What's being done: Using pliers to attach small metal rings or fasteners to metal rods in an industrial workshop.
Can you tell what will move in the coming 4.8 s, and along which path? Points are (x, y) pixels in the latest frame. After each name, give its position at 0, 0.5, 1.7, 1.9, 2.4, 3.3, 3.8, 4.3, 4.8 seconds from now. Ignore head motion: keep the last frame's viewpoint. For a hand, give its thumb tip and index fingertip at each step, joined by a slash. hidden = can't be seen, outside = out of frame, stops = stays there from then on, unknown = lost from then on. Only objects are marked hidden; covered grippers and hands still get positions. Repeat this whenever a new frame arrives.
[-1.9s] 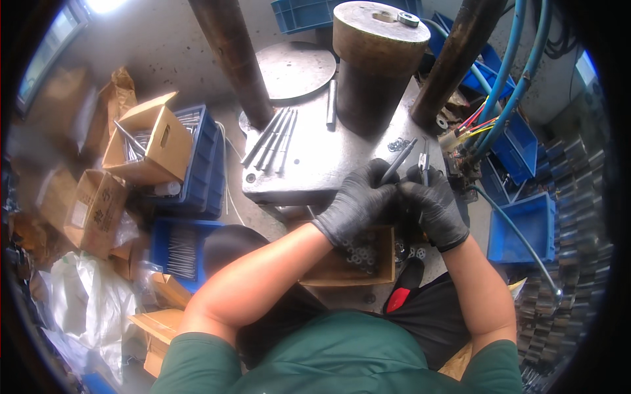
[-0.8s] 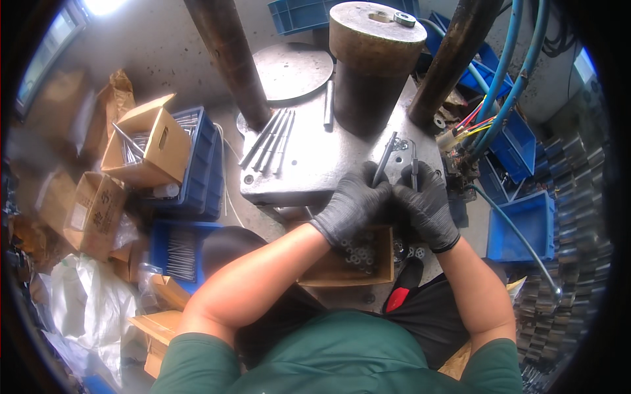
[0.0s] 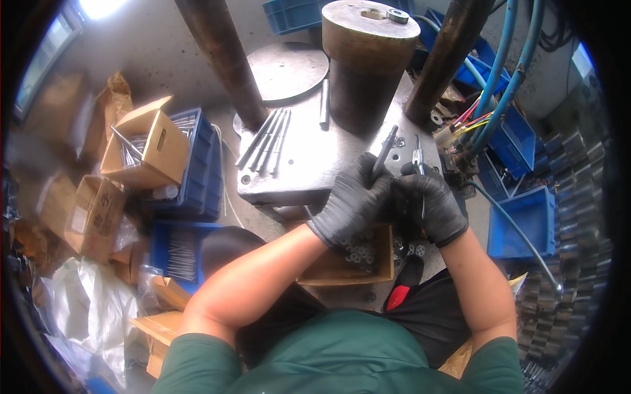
metal snap-ring pliers: (418, 161) (422, 148) (392, 172) (392, 172) (430, 157) (412, 194) (410, 192) (418, 176) (444, 149)
single steel rod: (383, 156) (358, 145) (343, 141) (345, 141) (372, 150) (393, 176) (380, 181) (371, 166) (302, 122)
left hand: (386, 179)/(383, 176) (374, 162)/(378, 168) (361, 158)/(360, 163) (361, 161)/(360, 166) (358, 164)/(363, 148) (383, 179)/(385, 176) (373, 175)/(384, 179) (367, 165)/(377, 171) (301, 148)/(300, 128)
right hand: (408, 179)/(404, 174) (415, 157)/(418, 146) (415, 183)/(403, 163) (416, 182)/(403, 163) (433, 174)/(429, 151) (425, 213)/(412, 188) (419, 210)/(408, 182) (425, 209)/(409, 184) (444, 173)/(437, 169)

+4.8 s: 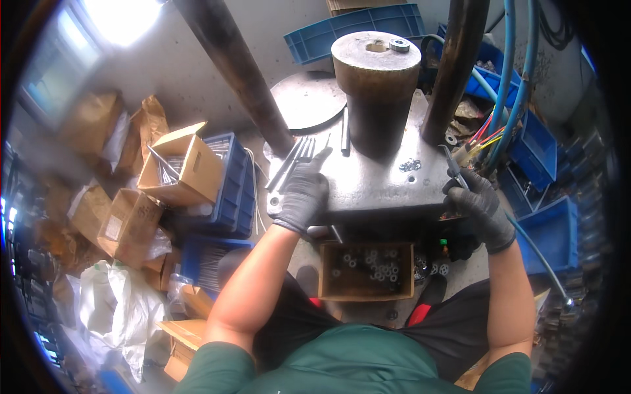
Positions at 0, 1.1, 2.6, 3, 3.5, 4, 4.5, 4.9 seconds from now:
metal snap-ring pliers: (455, 168) (440, 162) (445, 150) hidden hidden hidden hidden hidden
small bunch of steel rods: (293, 161) (319, 190) (215, 207) (247, 273) (235, 258) (218, 262) stops
left hand: (325, 172)/(324, 153) (327, 210)/(329, 176) (204, 199)/(205, 195) (238, 265)/(242, 263) (227, 254)/(229, 257) (219, 251)/(214, 255) (232, 253)/(219, 251) (235, 259)/(217, 251)
right hand: (455, 192)/(449, 188) (440, 173)/(446, 152) (452, 163)/(452, 148) (464, 164)/(465, 148) (478, 168)/(478, 152) (479, 167)/(478, 152) (476, 170)/(476, 155) (475, 170)/(474, 156)

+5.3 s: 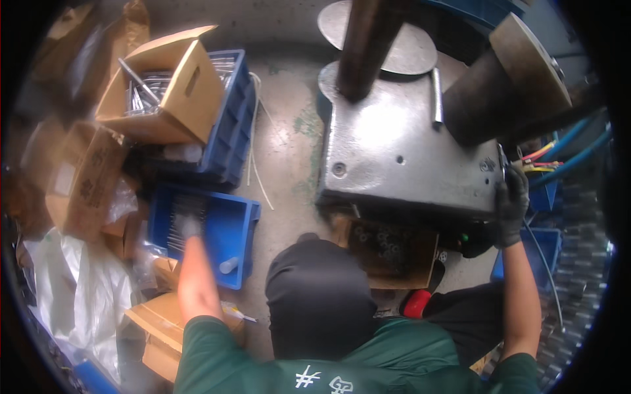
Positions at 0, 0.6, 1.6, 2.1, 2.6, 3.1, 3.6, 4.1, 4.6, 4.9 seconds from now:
metal snap-ring pliers: (505, 164) (497, 172) (521, 209) stops
large bunch of steel rods: hidden hidden hidden hidden (426, 343) (418, 349) (424, 348) (428, 347) (435, 353) (436, 353)
left hand: (204, 202)/(194, 199) (250, 147)/(247, 141) (422, 126)/(411, 126) (419, 124)/(407, 128) (408, 116)/(398, 120) (412, 117)/(403, 122) (405, 112)/(398, 115) (401, 110)/(394, 111) (417, 123)/(409, 126) (414, 121)/(407, 126)
right hand: (507, 187)/(513, 175) (498, 179)/(504, 169) (427, 332)/(429, 333) (417, 318)/(418, 318) (425, 336)/(425, 338) (417, 346)/(414, 353) (418, 345)/(419, 349) (425, 348)/(423, 350) (435, 348)/(435, 348) (441, 347)/(440, 348)

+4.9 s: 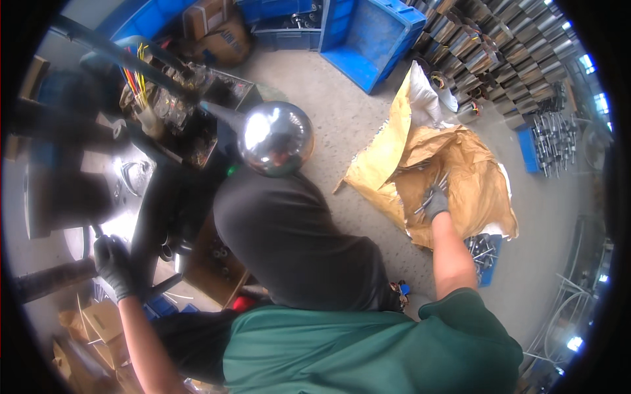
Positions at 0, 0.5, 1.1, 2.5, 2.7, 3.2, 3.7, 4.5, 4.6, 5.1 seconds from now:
large bunch of steel rods: (434, 193) (415, 194) hidden hidden hidden (395, 188) (414, 212) (106, 215) (74, 241) (110, 202)
left hand: (109, 236)/(112, 241) (111, 235)/(115, 239) (109, 237)/(113, 240) (109, 238)/(112, 239) (108, 238)/(113, 242) (110, 238)/(114, 242) (114, 232)/(118, 236) (79, 245)/(78, 234) (76, 250)/(76, 239) (80, 238)/(79, 227)
right hand: (430, 184)/(430, 187) (424, 201)/(424, 196) unknown

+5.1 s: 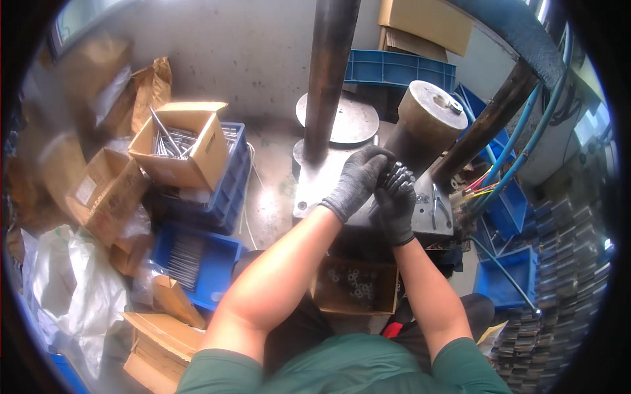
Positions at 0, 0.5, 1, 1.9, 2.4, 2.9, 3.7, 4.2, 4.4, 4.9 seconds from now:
metal snap-ring pliers: (438, 205) (438, 205) (438, 205) (438, 205) (434, 202) (443, 202) (486, 215) (469, 214) (447, 211) (439, 206)
large bunch of steel rods: (397, 180) (366, 180) (363, 186) (361, 169) (356, 177) stops
single steel rod: hidden hidden hidden hidden hidden (329, 156) (428, 230) (411, 213) (402, 198) (408, 200)
left hand: (382, 157)/(392, 156) (353, 162)/(347, 154) (356, 171)/(351, 160) (366, 197)/(360, 165) (325, 168)/(316, 157) (333, 158)/(331, 148) (418, 232)/(418, 222) (407, 223)/(410, 218) (414, 216)/(412, 211) (415, 218)/(412, 213)
right hand: (381, 182)/(385, 170) (362, 170)/(358, 172) (391, 190)/(390, 176) (448, 212)/(450, 204) (434, 198)/(438, 193) (439, 198)/(439, 194) (488, 215)/(474, 208) (459, 220)/(451, 211) (432, 225)/(431, 216) (422, 219)/(424, 213)

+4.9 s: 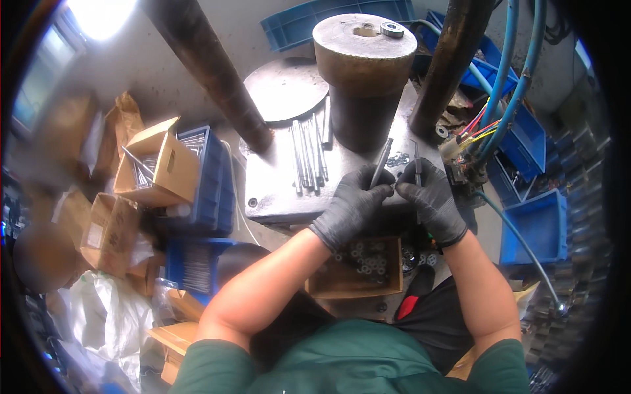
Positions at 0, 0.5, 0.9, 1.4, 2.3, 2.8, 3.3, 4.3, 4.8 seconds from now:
metal snap-ring pliers: (417, 167) (413, 161) (439, 148) (407, 188) (407, 191) (429, 182) (412, 203) (401, 209) (405, 207)
single steel rod: (380, 165) (372, 160) (361, 158) (350, 170) (365, 158) (382, 174) (391, 185) (392, 181) (396, 174)
left hand: (391, 187)/(390, 180) (384, 185)/(386, 179) (382, 179)/(376, 171) (375, 176)/(372, 180) (376, 174)/(376, 180) (370, 185)/(369, 171) (374, 177)/(379, 180) (371, 195)/(390, 179) (374, 185)/(384, 164)
right hand: (402, 186)/(404, 178) (417, 169)/(414, 155) (435, 176)/(432, 148) (432, 200)/(417, 174) (429, 198)/(414, 177) (438, 196)/(433, 170) (425, 221)/(412, 198) (416, 224)/(402, 197) (418, 221)/(406, 190)

